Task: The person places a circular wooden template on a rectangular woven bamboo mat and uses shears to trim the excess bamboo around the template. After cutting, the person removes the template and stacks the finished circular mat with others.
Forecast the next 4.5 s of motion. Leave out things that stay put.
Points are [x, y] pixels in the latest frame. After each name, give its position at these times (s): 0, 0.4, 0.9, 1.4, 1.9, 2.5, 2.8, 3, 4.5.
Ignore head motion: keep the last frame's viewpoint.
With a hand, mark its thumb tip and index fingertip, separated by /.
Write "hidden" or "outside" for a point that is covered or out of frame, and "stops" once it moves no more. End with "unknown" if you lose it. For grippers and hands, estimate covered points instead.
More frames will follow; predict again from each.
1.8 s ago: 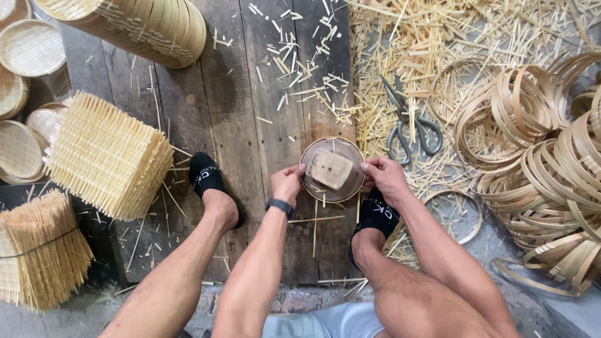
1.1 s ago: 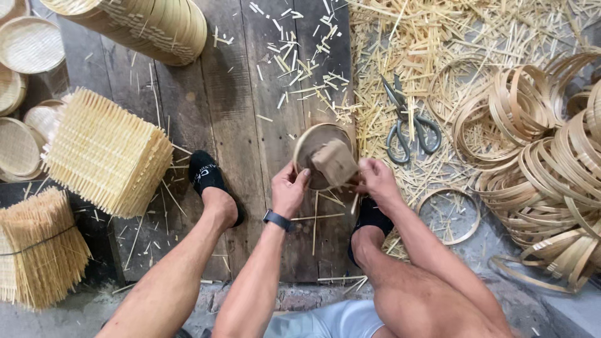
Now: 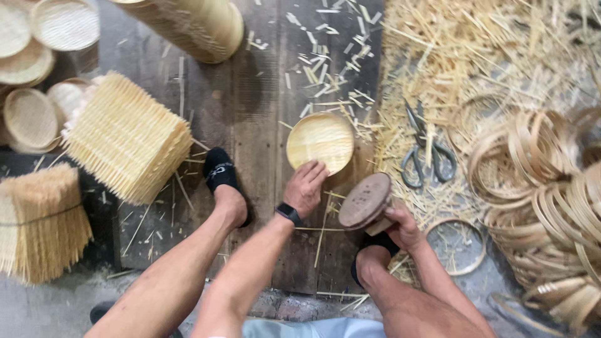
round wooden template with block handle: [366, 202] [370, 198] [370, 198] [370, 197] [361, 187] [336, 160] stops
round woven bamboo tray: [320, 144] outside outside stops
woven bamboo mat: [122, 134] [122, 134] [122, 134] [122, 134] [122, 134] [122, 134] [116, 128] [117, 125] [90, 116]
left hand: [319, 180]/[328, 167] outside outside outside [268, 93]/[261, 64] [211, 135]/[203, 112] [141, 148]/[120, 133] [150, 163]/[134, 161] [45, 126]/[42, 128]
right hand: [390, 210]/[374, 194] [394, 204]/[377, 195] [394, 202]/[377, 194] [395, 202]/[378, 194] [387, 192]/[367, 184] [361, 175]/[354, 188] [367, 183]/[359, 191] [364, 184]/[358, 189] [355, 194]/[355, 195]

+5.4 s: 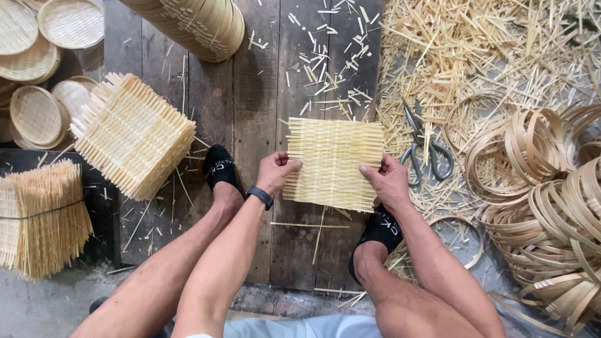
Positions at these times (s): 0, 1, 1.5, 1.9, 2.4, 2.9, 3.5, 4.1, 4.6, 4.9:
woven bamboo mat: [333, 164] [328, 166] [334, 171] [325, 182] stops
thin bamboo hoop: hidden hidden outside [462, 176] [385, 254] [338, 155] [335, 192] [329, 165] stops
left hand: [299, 163]/[295, 156] [315, 202]/[334, 175] [335, 193]/[340, 164] [411, 200]/[425, 181] [336, 145]/[339, 200] [280, 138]/[300, 144] [291, 143]/[293, 162] [298, 161]/[293, 156] stops
right hand: [362, 168]/[365, 157] [408, 166]/[416, 158] outside [488, 198]/[484, 192] [368, 207]/[355, 198] [414, 131]/[383, 143] [373, 153]/[366, 163] [363, 162]/[367, 154] stops

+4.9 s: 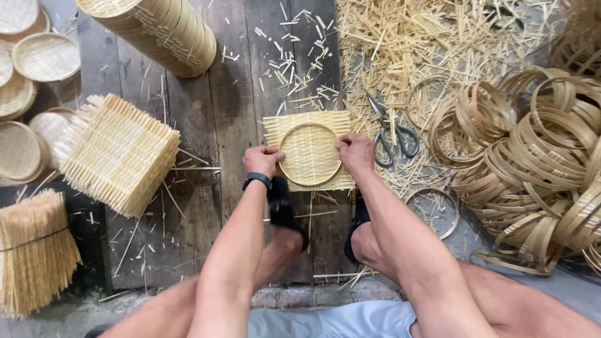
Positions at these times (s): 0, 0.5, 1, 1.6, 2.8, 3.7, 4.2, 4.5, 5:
woven bamboo mat: [309, 150] [309, 150] [306, 140] [326, 117] [311, 135] [323, 160] [319, 134] [322, 134] [315, 133]
metal shears: [389, 128] [389, 128] [389, 128] [389, 128] [389, 128] [389, 128] [386, 139] [392, 140] [368, 154]
left hand: [282, 154]/[275, 148] [283, 155]/[277, 150] [287, 134]/[284, 131] [306, 123]/[304, 122] [309, 117]/[301, 128] [304, 181]/[312, 168] [331, 164]/[305, 127] [329, 171]/[318, 126] [328, 164]/[302, 134]
right hand: [338, 145]/[340, 140] [339, 143]/[342, 140] [308, 165]/[310, 134] [292, 184]/[294, 157] [311, 113]/[320, 134] [398, 154]/[405, 154] [386, 164]/[395, 154] [379, 153]/[382, 162] [360, 172]/[371, 182]

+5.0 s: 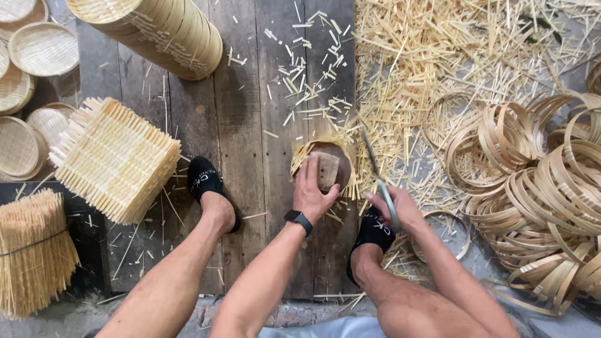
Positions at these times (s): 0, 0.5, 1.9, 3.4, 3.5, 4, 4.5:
metal shears: [379, 180] [383, 173] [371, 166] [373, 169] [369, 167] [361, 163] [365, 164]
left hand: [336, 185]/[310, 153] [339, 189]/[314, 153] [336, 197]/[338, 163] [337, 185]/[313, 152] [340, 185]/[318, 151] [336, 190]/[324, 154] [326, 198]/[335, 163]
right hand: [369, 196]/[380, 207] [394, 180]/[405, 179] [375, 176]/[392, 165] [387, 174]/[397, 173] [378, 176]/[391, 163] [371, 175]/[387, 167] [383, 172]/[392, 172]

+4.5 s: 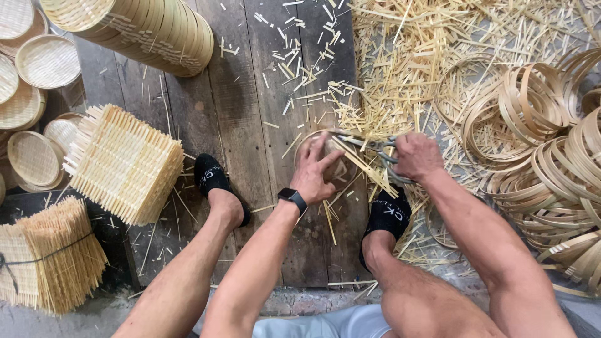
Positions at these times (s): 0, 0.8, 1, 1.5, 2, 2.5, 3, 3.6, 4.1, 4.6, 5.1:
round wooden template with block handle: [325, 160] [326, 160] [326, 162] [338, 179] [341, 176] [340, 168] [341, 164] [369, 177] [370, 182] [374, 176] [376, 175]
woven bamboo mat: [324, 159] [327, 159] [327, 160] [340, 175] [341, 176] [340, 169] [332, 152] [312, 157] [305, 146] [262, 80] outside
thin bamboo hoop: [324, 159] [327, 159] [327, 160] [341, 174] [341, 176] [340, 169] [334, 155] [312, 157] [305, 146] [262, 80] outside
metal shears: [375, 146] [407, 125] stops
left hand: [334, 185]/[341, 147] [323, 153]/[308, 127] [315, 133]/[309, 128] [335, 145]/[332, 141] [314, 171]/[312, 167] [323, 185]/[325, 182] [317, 177]/[314, 164] [285, 133]/[293, 148] [326, 173]/[327, 160] [252, 123]/[263, 111] outside
right hand: [396, 152]/[405, 151] [411, 149]/[430, 139] [377, 154]/[385, 141] [360, 160]/[364, 157] [366, 172]/[367, 170] [361, 177]/[361, 181] [362, 169]/[361, 160] [385, 185]/[367, 171] [390, 183]/[370, 183] [391, 177]/[372, 172] [393, 175]/[376, 171]

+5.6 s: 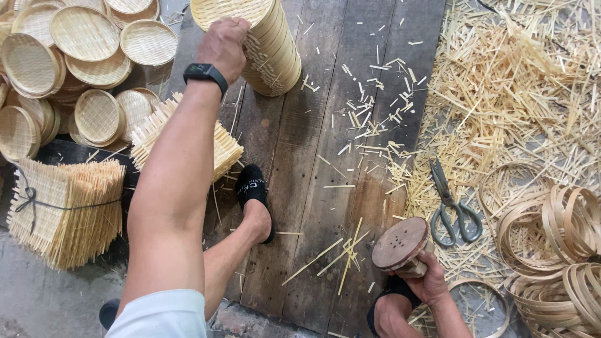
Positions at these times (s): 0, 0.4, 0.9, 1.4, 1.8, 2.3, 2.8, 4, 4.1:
round wooden template with block handle: [401, 245] [379, 225] [358, 210] [358, 210] [358, 210] [358, 210] hidden hidden hidden
rectangular woven bamboo mat: [155, 134] [155, 134] [155, 134] [177, 131] [195, 148] [185, 136] [362, 213] [357, 216] [357, 216]
left hand: [229, 33]/[248, 21] [360, 195]/[359, 210] [223, 155]/[223, 150] [196, 138]/[193, 141] [224, 193]/[202, 155] [184, 163]/[193, 149] [339, 262]/[354, 248] [288, 195]/[275, 181] [286, 192]/[273, 178]
right hand: [422, 252]/[404, 242] [410, 230]/[387, 224] [390, 230]/[383, 236] [397, 232]/[388, 235] [397, 234]/[389, 235] [399, 235]/[390, 234] [395, 221]/[393, 217] [509, 234]/[506, 237] [504, 235]/[502, 242]

